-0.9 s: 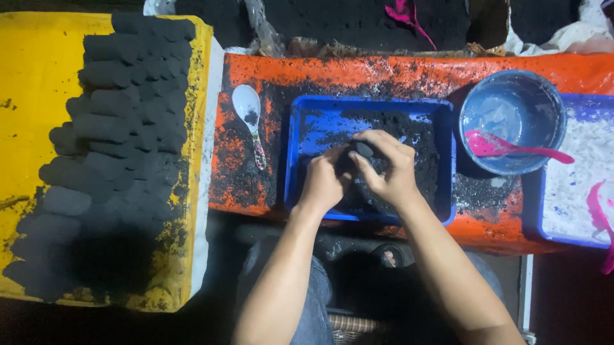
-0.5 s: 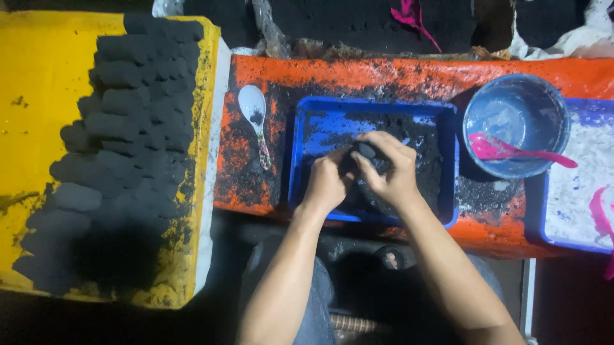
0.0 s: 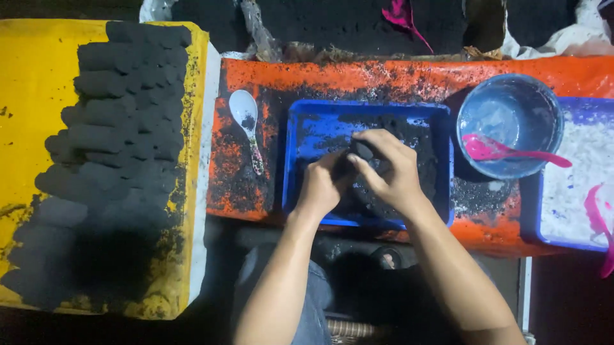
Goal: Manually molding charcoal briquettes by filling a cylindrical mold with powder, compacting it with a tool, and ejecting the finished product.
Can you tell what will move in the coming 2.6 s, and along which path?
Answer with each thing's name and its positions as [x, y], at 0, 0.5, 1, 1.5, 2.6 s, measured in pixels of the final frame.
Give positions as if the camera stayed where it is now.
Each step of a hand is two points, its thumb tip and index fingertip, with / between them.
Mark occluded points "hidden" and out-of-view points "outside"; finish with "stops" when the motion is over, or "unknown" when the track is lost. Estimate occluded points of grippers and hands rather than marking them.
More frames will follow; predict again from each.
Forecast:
dark cylindrical briquette mold: [346, 168] [347, 169] [345, 176] [348, 179] [359, 165]
left hand: [351, 169]/[352, 156] [350, 170]/[350, 162] [352, 169]/[348, 162] [337, 160]/[337, 164] [374, 152]/[363, 121]
right hand: [351, 155]/[354, 136] [348, 157]/[350, 138] [342, 159]/[345, 138] [356, 163]/[355, 136] [344, 163]/[348, 156]

